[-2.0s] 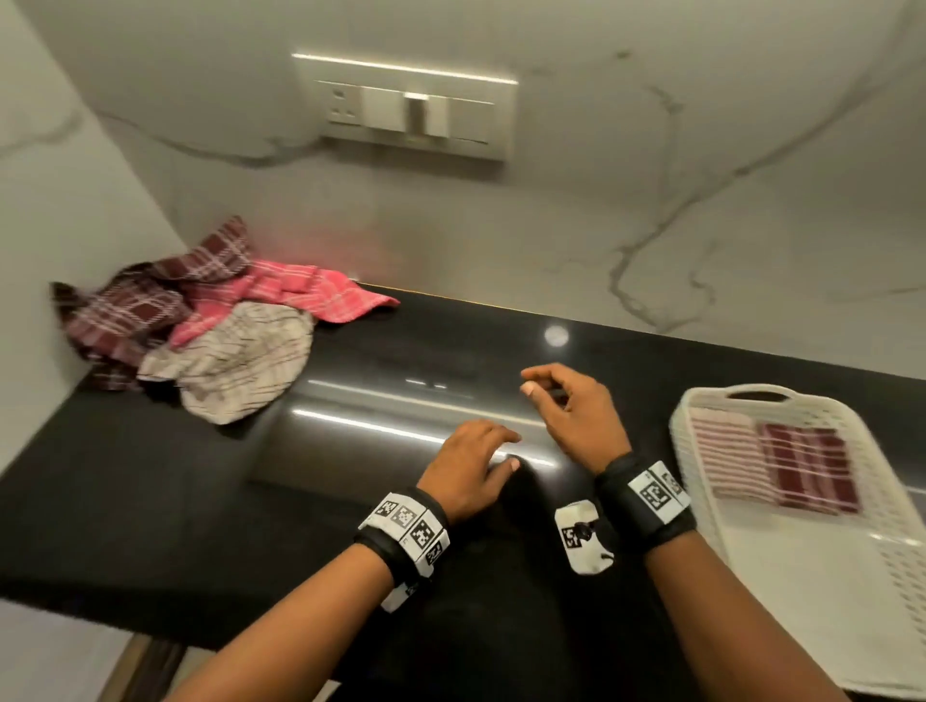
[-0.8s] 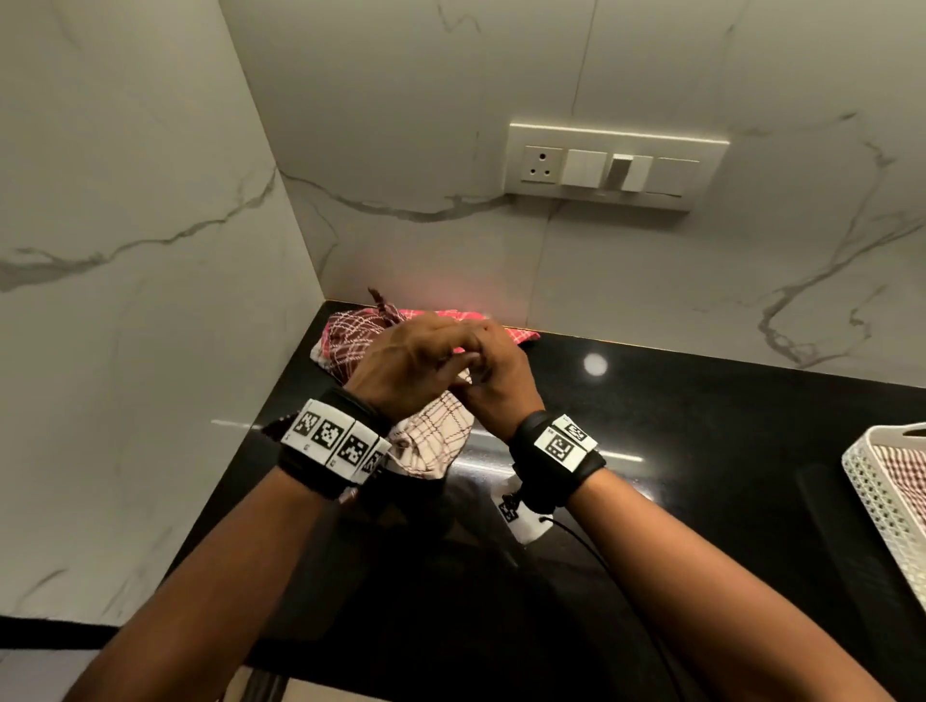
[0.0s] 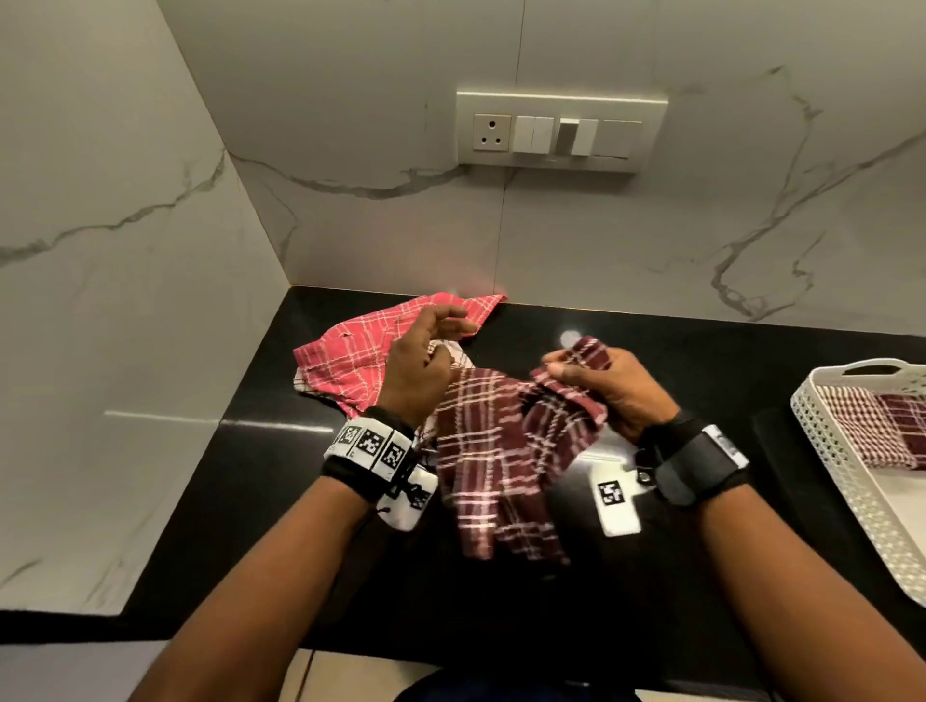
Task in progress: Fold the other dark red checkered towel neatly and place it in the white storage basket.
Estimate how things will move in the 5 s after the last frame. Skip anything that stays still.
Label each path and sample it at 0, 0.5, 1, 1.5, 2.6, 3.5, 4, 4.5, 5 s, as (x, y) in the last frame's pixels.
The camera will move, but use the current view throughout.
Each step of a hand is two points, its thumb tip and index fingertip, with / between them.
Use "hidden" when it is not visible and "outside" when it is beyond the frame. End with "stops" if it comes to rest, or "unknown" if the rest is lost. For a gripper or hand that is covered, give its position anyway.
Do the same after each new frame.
dark red checkered towel: (503, 441) (646, 452) (643, 482) (687, 503) (791, 535) (761, 518) (655, 423) (702, 427) (650, 433)
white checkered towel: (451, 359) (344, 383) (353, 394) stops
left hand: (451, 350)/(470, 316) (398, 396)/(388, 362) (613, 426)/(613, 425) (626, 410)/(619, 439) (633, 512)/(639, 503) (574, 413)/(576, 422) (582, 225)/(574, 210) (578, 457)/(546, 394) (654, 479)/(625, 416)
right hand: (554, 372)/(546, 364) (629, 361)/(609, 388) (654, 411)/(671, 428) (655, 450)/(657, 435) (705, 480)/(698, 470) (808, 443)/(801, 441) (770, 268)/(780, 266) (634, 446)/(664, 395) (714, 474)/(751, 460)

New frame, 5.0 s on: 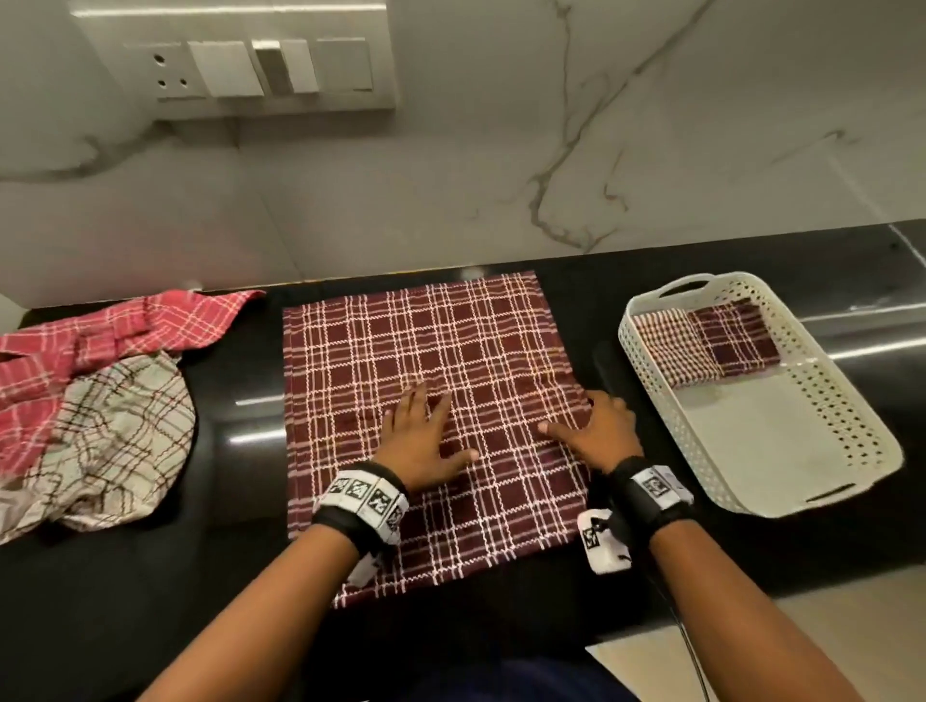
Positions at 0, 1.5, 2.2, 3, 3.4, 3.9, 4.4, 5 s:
dark red checkered towel: (434, 427) (433, 443) (438, 395) (438, 406) (437, 413) (449, 402) (439, 408) (433, 401)
left hand: (477, 454)/(449, 388) (429, 583)/(418, 556) (348, 409)/(346, 403) (320, 362)/(319, 368) (310, 360)/(305, 373) (308, 416)/(322, 423) (306, 367)/(304, 371) (294, 347)/(280, 355)
right hand: (541, 429)/(581, 401) (506, 567)/(495, 546) (538, 397)/(540, 393) (535, 323)/(543, 320) (536, 322)/(540, 325) (597, 370)/(590, 380) (550, 321)/(554, 335) (551, 306)/(562, 316)

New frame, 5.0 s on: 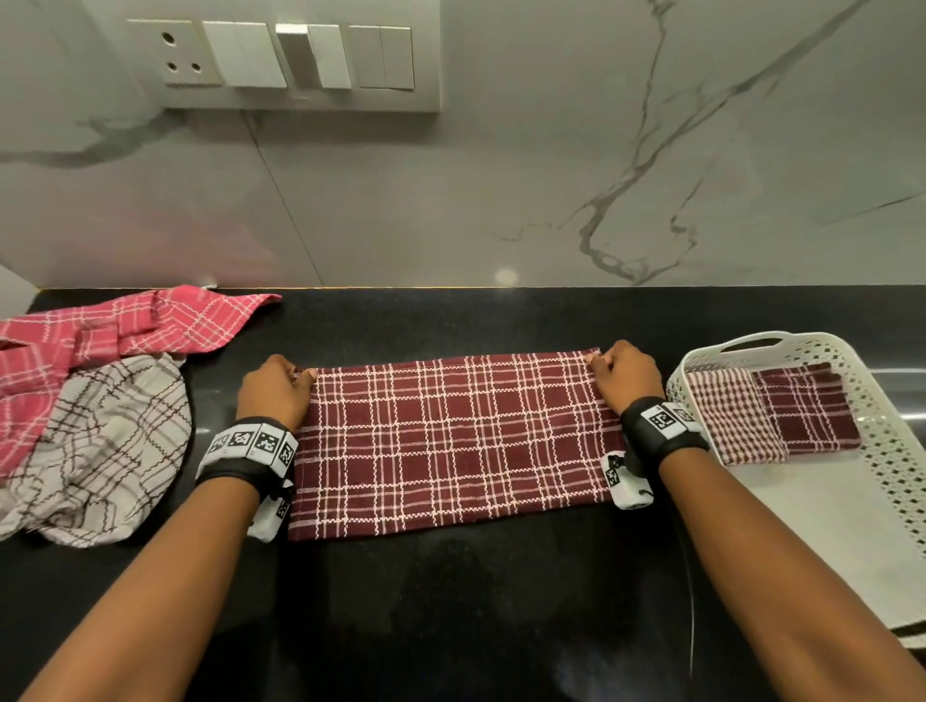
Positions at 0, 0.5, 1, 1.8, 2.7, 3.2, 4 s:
dark red checkered towel: (451, 441) (457, 437) (457, 437) (455, 434) (427, 452) (507, 470) (497, 467)
left hand: (309, 369)/(293, 375) (428, 451)/(397, 394) (452, 494)/(424, 435) (469, 505)/(454, 431) (415, 474)/(398, 435) (488, 481)/(476, 459) (414, 418)/(406, 432)
right hand: (596, 354)/(607, 366) (439, 450)/(464, 379) (448, 504)/(472, 423) (584, 448)/(631, 432) (472, 423)/(485, 424) (554, 433)/(564, 435) (461, 551)/(461, 533)

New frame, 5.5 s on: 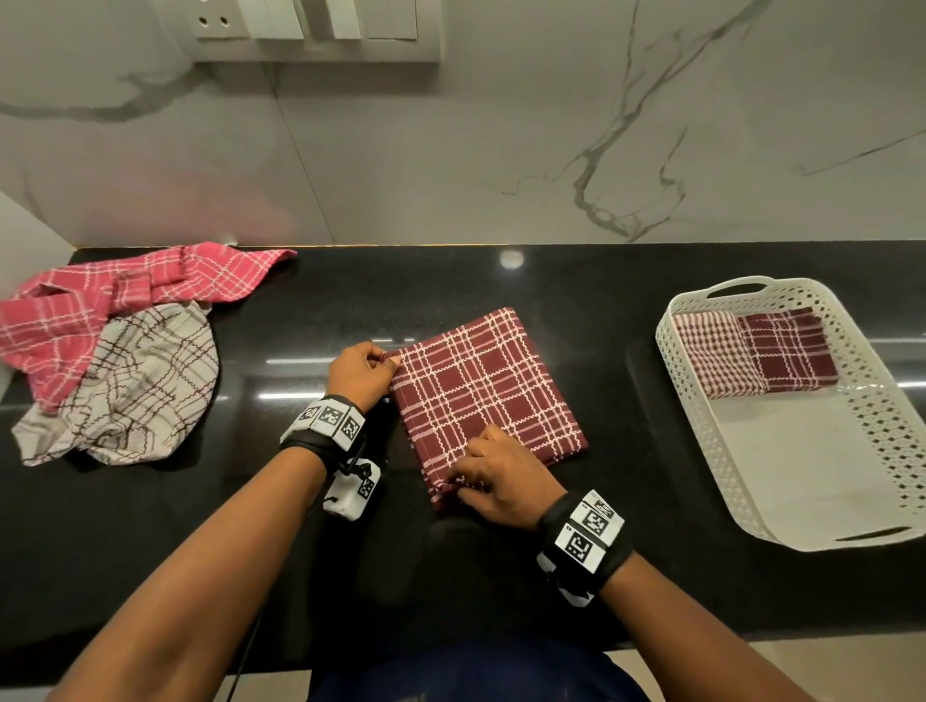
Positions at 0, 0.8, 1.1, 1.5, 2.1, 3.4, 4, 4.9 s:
dark red checkered towel: (482, 402) (482, 412) (482, 419) (476, 406) (483, 404) (472, 399) (480, 402) (459, 408)
left hand: (398, 361)/(391, 364) (494, 463)/(460, 388) (494, 522)/(487, 449) (458, 473)/(468, 449) (415, 381)/(421, 391) (457, 425)/(429, 372) (462, 423)/(429, 371) (417, 377)/(427, 408)
right hand: (453, 491)/(448, 472) (486, 426)/(503, 343) (528, 517)/(537, 435) (521, 492)/(524, 432) (556, 386)/(554, 395) (472, 436)/(481, 370) (509, 401)/(538, 392) (435, 438)/(423, 393)

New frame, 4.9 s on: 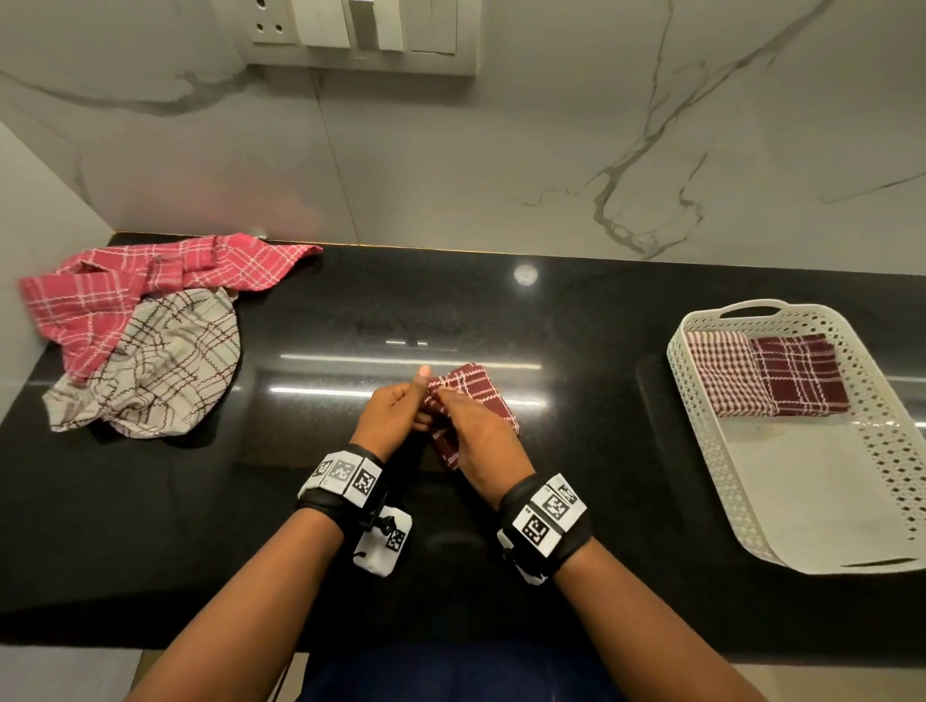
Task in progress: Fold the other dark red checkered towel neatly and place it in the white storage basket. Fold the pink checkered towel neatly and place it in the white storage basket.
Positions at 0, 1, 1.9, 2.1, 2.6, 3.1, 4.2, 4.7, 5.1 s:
dark red checkered towel: (470, 405) (448, 410) (680, 452) (824, 423) (827, 374) (806, 374) hidden hidden hidden
pink checkered towel: (142, 278) (142, 278) (142, 278) (142, 278) (142, 278) (142, 278) (142, 278) (169, 267) (123, 218)
left hand: (431, 372)/(439, 404) (434, 403)/(419, 394) (660, 400)/(677, 417) (804, 374)/(811, 384) (803, 384)/(792, 351) (757, 404)/(745, 367) (120, 322)/(113, 332) (91, 265)/(94, 264) (84, 160)/(88, 154)
right hand: (445, 433)/(436, 388) (437, 427)/(435, 370) (727, 462)/(739, 417) (862, 410)/(834, 400) (834, 367)/(855, 333) (774, 354)/(779, 319) (183, 354)/(186, 341) (172, 331)/(179, 316) (161, 193)/(148, 191)

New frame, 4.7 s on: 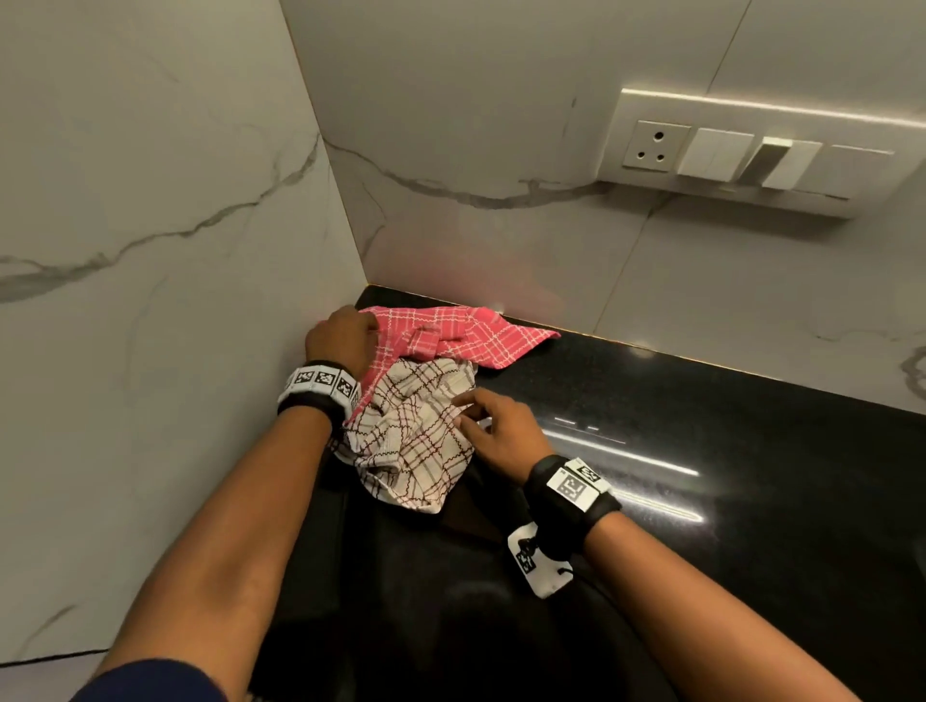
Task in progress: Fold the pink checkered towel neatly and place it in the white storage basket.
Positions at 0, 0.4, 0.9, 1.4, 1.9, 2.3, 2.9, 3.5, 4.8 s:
pink checkered towel: (434, 339) (492, 320) (659, 381) (846, 355) (735, 585) (701, 609) (729, 565) (747, 570) (717, 552)
left hand: (377, 329)/(374, 326) (500, 281)/(494, 271) (711, 197)/(704, 212) (668, 185)/(669, 198) (615, 599)/(568, 621) (674, 583)/(628, 484) outside outside/(652, 701) (610, 446)/(601, 446)
right hand: (457, 417)/(458, 399) (538, 310)/(527, 307) (763, 459)/(761, 430) outside outside (774, 642)/(817, 561) outside outside (894, 514)/(892, 527)

